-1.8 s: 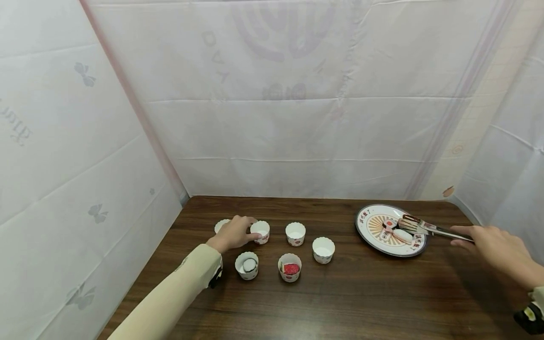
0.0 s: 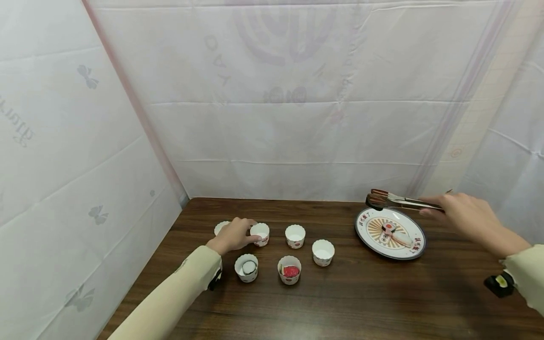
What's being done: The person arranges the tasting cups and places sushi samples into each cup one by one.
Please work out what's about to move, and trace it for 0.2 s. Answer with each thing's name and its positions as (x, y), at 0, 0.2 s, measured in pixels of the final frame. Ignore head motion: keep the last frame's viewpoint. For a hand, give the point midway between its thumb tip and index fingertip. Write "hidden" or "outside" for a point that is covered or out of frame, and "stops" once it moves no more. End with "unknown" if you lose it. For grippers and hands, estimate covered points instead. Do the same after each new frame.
right hand: (414, 206) (403, 203)

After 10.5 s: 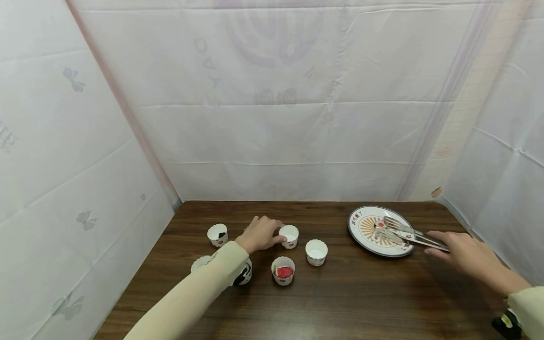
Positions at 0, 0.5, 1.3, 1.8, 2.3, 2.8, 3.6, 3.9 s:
metal serving tongs: (411, 236) (415, 238) (417, 240) (416, 239) (417, 239) (417, 238) (406, 227) (396, 223)
pale pink and white nigiri sushi: (394, 237) (394, 237) (394, 236) (395, 235) (395, 235) (396, 233) (383, 221) (374, 218)
right hand: (421, 243) (428, 246) (429, 249) (429, 247) (429, 247) (430, 244) (415, 233) (404, 228)

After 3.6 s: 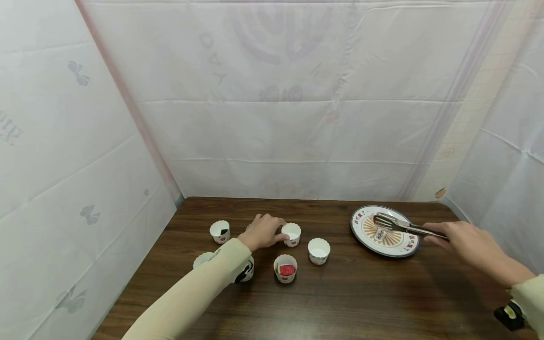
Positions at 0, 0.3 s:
right hand: (418, 233) (408, 228)

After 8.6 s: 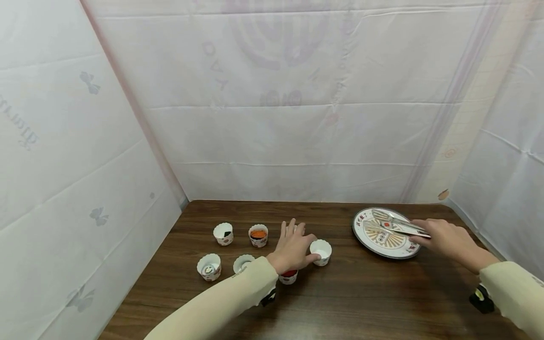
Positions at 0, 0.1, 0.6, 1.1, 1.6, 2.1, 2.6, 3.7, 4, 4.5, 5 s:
metal serving tongs: (403, 228) (405, 227) (413, 228) (418, 232) (419, 233) (420, 232) (420, 233) (414, 228) (412, 228) (407, 228) (396, 229)
small sushi roll with red center: (387, 226) (387, 226) (387, 226) (387, 226) (387, 226) (387, 226) (388, 226) (382, 222) (380, 222) (373, 222) (362, 221)
right hand: (406, 233) (407, 233) (416, 234) (423, 239) (426, 241) (428, 240) (427, 240) (422, 235) (420, 235) (416, 235) (405, 236)

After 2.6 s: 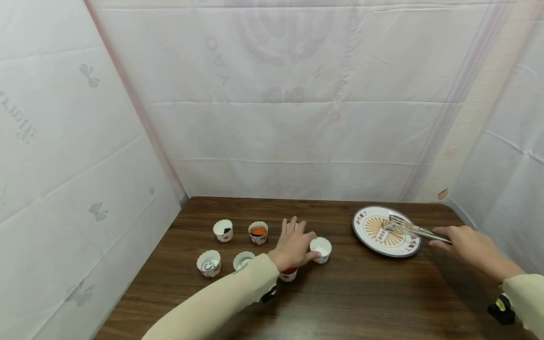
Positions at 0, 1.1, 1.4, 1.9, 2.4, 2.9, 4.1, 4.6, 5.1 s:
metal serving tongs: (420, 231) (414, 227) (412, 227) (407, 227) (396, 228) (383, 231) (357, 242) stops
small sushi roll with red center: (388, 225) (383, 220) (381, 220) (374, 220) (363, 219) (351, 223) (325, 237) stops
right hand: (427, 239) (422, 234) (420, 233) (416, 234) (405, 234) (394, 237) (367, 245) stops

